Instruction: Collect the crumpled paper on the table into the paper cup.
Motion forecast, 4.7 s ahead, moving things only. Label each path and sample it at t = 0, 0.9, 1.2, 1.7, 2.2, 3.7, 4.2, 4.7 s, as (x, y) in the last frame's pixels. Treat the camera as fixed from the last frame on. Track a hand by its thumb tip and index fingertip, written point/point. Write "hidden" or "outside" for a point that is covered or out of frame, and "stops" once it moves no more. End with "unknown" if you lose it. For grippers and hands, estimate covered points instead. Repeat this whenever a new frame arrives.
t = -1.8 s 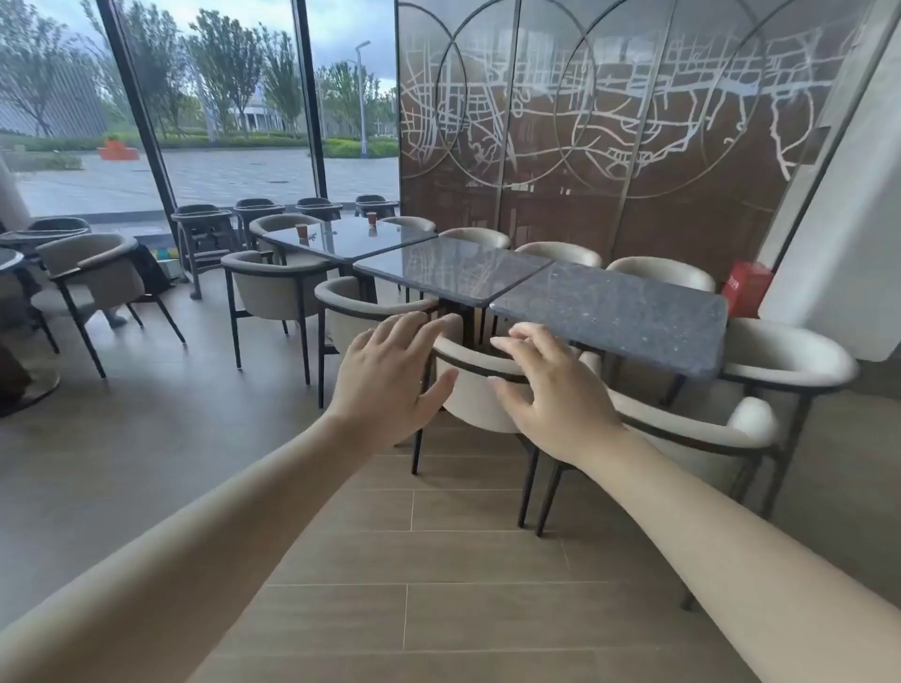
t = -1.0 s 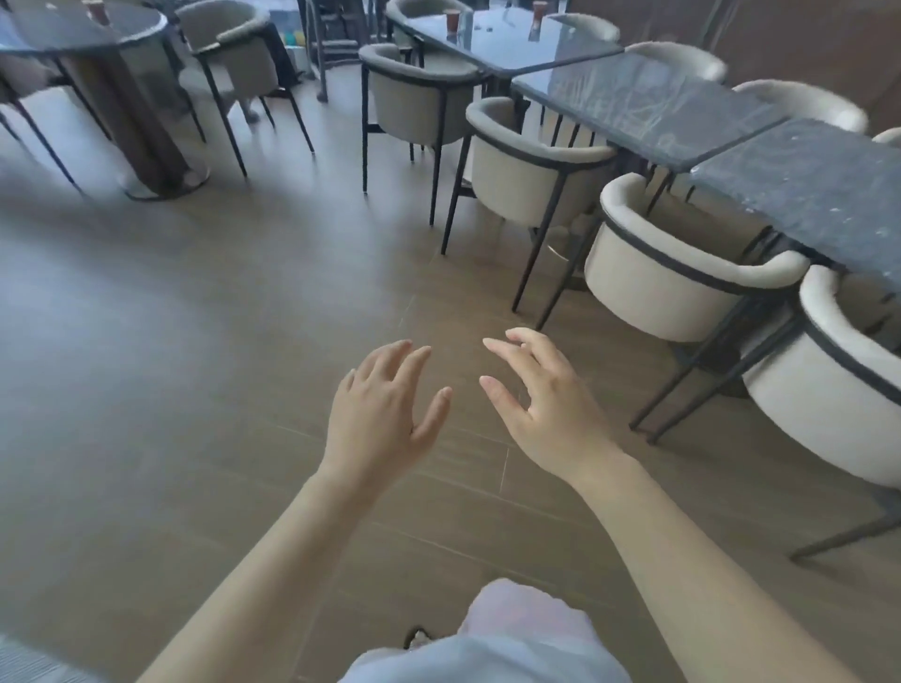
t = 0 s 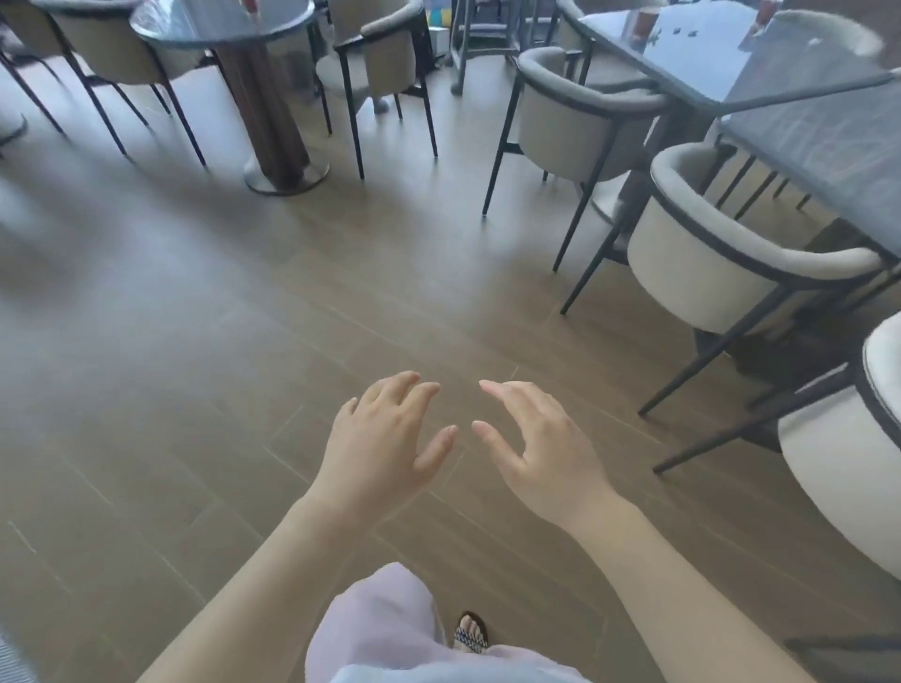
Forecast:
left hand: (453, 424)/(437, 379) (412, 141)/(413, 123) (459, 81)/(462, 68) (443, 33)/(443, 24) outside outside outside outside
right hand: (477, 423)/(482, 384) (430, 146)/(426, 133) (471, 86)/(469, 77) (455, 41)/(450, 32) outside outside outside outside

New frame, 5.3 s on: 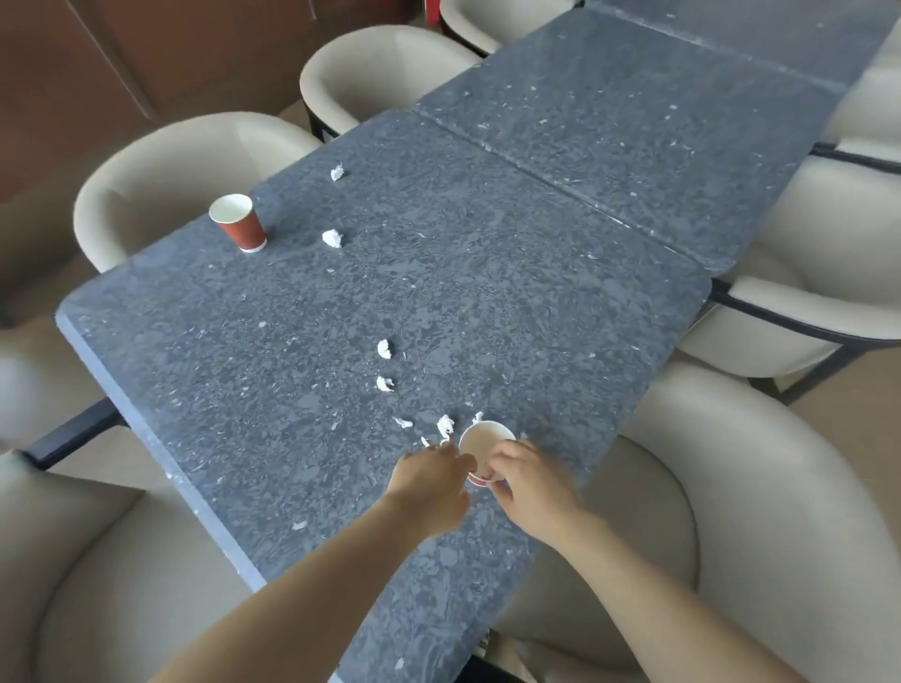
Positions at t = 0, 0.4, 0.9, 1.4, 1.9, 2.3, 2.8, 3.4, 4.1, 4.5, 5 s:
red paper cup: (486, 451) (395, 453) (361, 470) (387, 451) (383, 433) (380, 432) (368, 431) (379, 431) (346, 403) stops
crumpled white paper ball: (446, 425) (446, 425) (446, 425) (446, 425) (445, 425) (435, 438) (377, 426) hidden hidden hidden hidden
small white paper scrap: (425, 442) (425, 442) (425, 442) (425, 442) (425, 442) (425, 442) (425, 442) (425, 442) (404, 424) (405, 426) hidden
left hand: (468, 483)/(470, 461) (378, 489)/(384, 458) (343, 500)/(352, 450) (385, 465)/(381, 412) (387, 446)/(380, 395) (385, 446)/(377, 392) (368, 449)/(353, 394) (377, 457)/(368, 393) (348, 416)/(331, 363) stops
right hand: (489, 476)/(485, 472) (406, 475)/(404, 477) (374, 488)/(368, 474) (442, 453)/(438, 430) (454, 448)/(443, 417) (436, 433)/(433, 431) (373, 424)/(367, 411) (420, 438)/(413, 418) (424, 430)/(404, 423) (401, 425)/(391, 417) (348, 383)/(341, 381)

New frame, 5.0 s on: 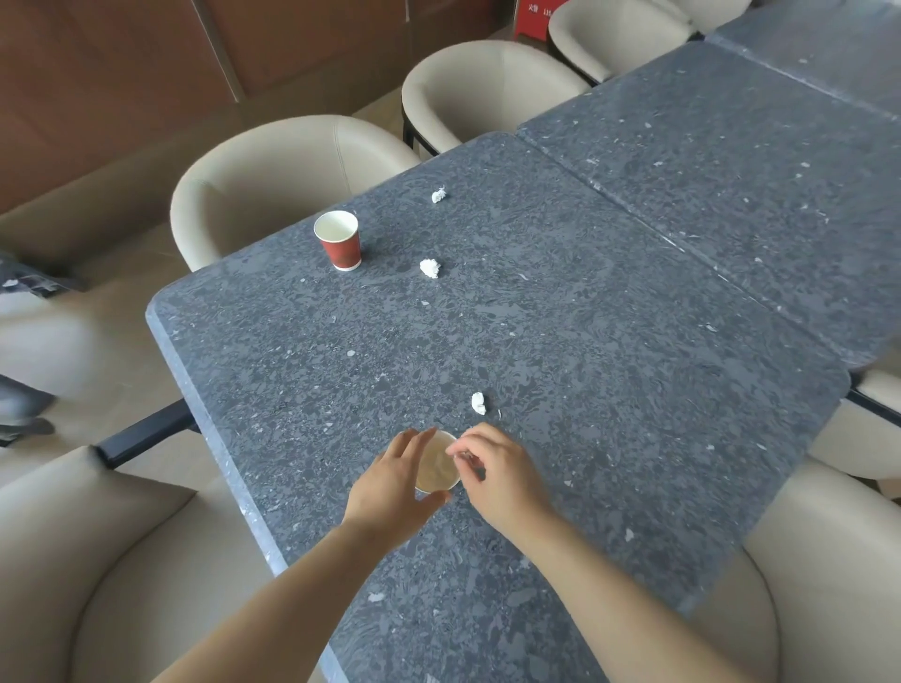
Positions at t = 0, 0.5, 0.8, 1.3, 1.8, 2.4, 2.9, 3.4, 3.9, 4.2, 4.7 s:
red paper cup: (436, 462) (433, 435) (431, 414) (432, 404) (432, 418) (450, 485) (446, 503) (445, 520) (457, 516) stops
crumpled white paper ball: (479, 403) (479, 403) (479, 403) (480, 409) (491, 459) (475, 484) hidden hidden hidden hidden hidden
left hand: (451, 486)/(432, 420) (444, 459)/(423, 398) (445, 440)/(425, 382) (448, 429)/(427, 372) (448, 444)/(426, 385) (470, 514)/(451, 445) (459, 536)/(442, 463) (462, 551)/(434, 476) (481, 546)/(449, 477) stops
right hand: (458, 455)/(450, 451) (481, 446)/(475, 436) (472, 445)/(464, 432) (479, 410)/(471, 395) (489, 459)/(476, 455) (469, 481)/(461, 466) (511, 503)/(504, 487) (542, 519)/(533, 504) (516, 489)/(516, 471) (516, 483)/(519, 472) (519, 481)/(513, 481)

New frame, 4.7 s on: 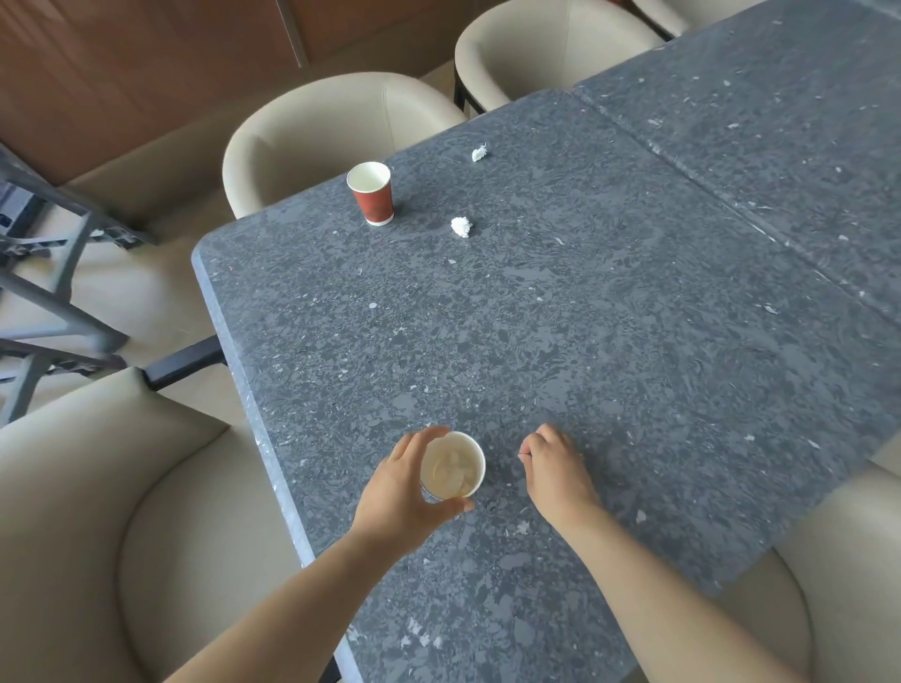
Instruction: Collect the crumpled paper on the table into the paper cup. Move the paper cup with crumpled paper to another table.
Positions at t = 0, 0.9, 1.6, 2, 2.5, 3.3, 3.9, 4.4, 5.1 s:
red paper cup: (452, 466) (416, 554) outside outside outside outside outside outside (70, 112)
left hand: (475, 504)/(448, 427) (436, 592)/(417, 501) outside outside outside outside outside outside (45, 112)/(99, 108)
right hand: (527, 446)/(521, 446) (458, 534)/(433, 535) outside outside outside outside outside outside (83, 154)/(95, 140)

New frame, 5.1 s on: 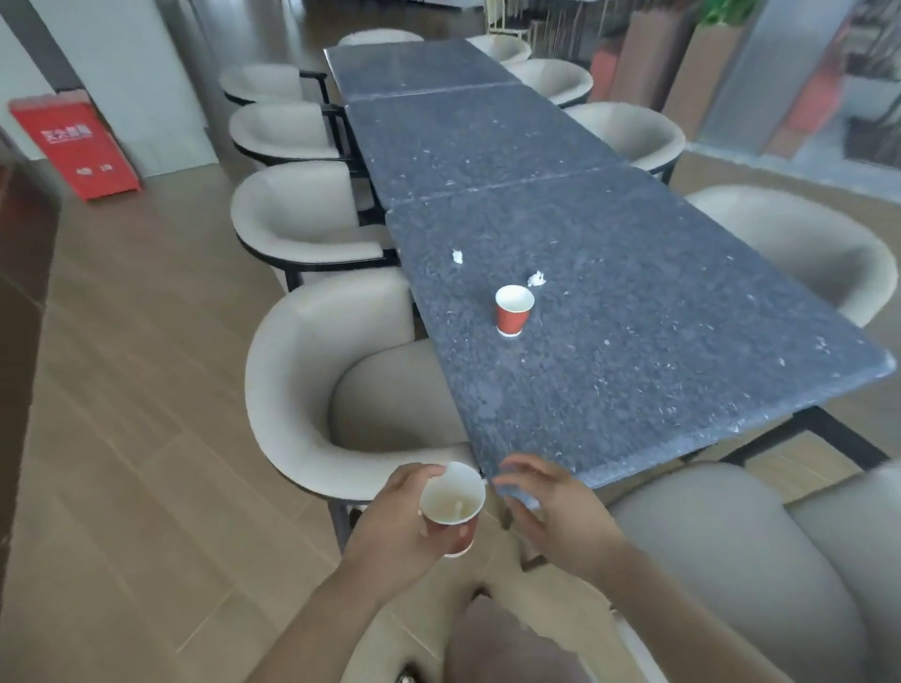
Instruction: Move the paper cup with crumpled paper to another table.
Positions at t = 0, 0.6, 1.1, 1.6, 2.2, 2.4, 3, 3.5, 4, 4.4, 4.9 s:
red paper cup: (452, 506) (502, 337) (496, 313) (491, 289) (490, 289) (490, 289) (490, 289) (490, 289) (496, 287) (486, 298) (508, 321)
red paper cup: (514, 310) (514, 310) (514, 307) (525, 294) (528, 296) (528, 296) (528, 296) (528, 296) (527, 296) (533, 302) (551, 334)
crumpled white paper ball: (536, 279) (536, 279) (536, 279) (536, 279) (533, 278) (535, 288) (534, 304) (544, 305) hidden hidden hidden
crumpled white paper ball: (458, 256) (458, 256) (458, 256) (458, 256) (458, 256) (458, 256) (471, 270) (509, 266) hidden hidden hidden
left hand: (468, 526)/(448, 467) (512, 349)/(501, 317) (507, 323)/(495, 296) (495, 301)/(487, 273) (489, 263)/(478, 258) (488, 253)/(480, 249) (469, 270)/(474, 269) (515, 270)/(520, 263) (503, 291)/(507, 278) (484, 304)/(494, 300) (503, 326)/(515, 321)
right hand: (513, 502)/(494, 483) (540, 335)/(530, 325) (532, 314)/(522, 309) (533, 298)/(530, 292) (546, 266)/(536, 264) (539, 265)/(530, 263) (533, 280)/(526, 278) (529, 281)/(527, 267) (535, 298)/(528, 287) (538, 303)/(528, 302) (561, 337)/(556, 329)

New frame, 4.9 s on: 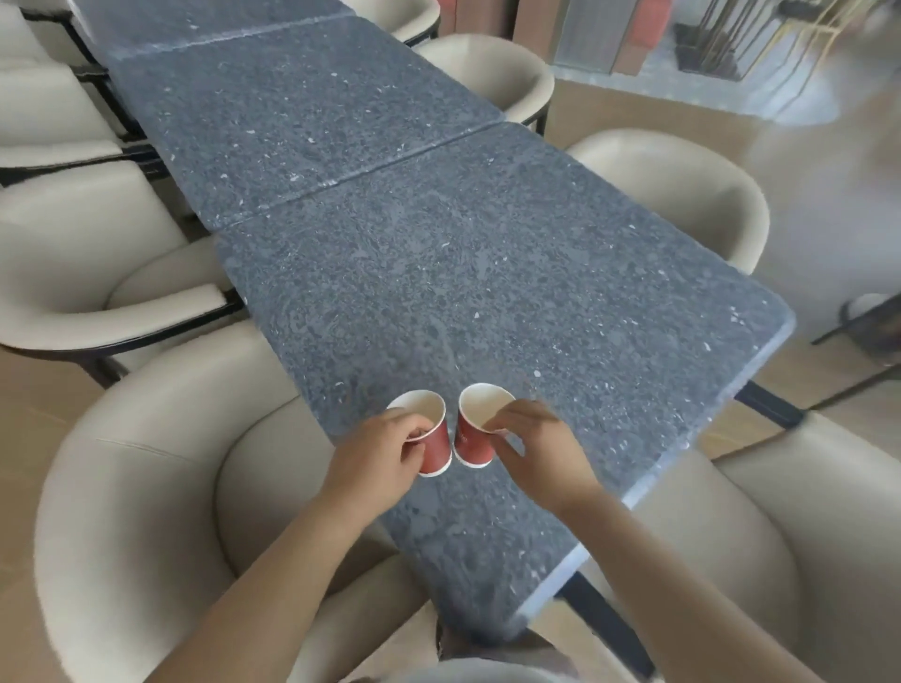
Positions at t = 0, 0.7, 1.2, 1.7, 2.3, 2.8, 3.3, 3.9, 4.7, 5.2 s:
red paper cup: (422, 430) outside outside hidden outside outside outside outside outside outside
red paper cup: (481, 424) outside outside hidden outside outside outside outside outside outside
left hand: (418, 445)/(433, 432) outside outside unknown
right hand: (499, 439)/(490, 429) outside unknown

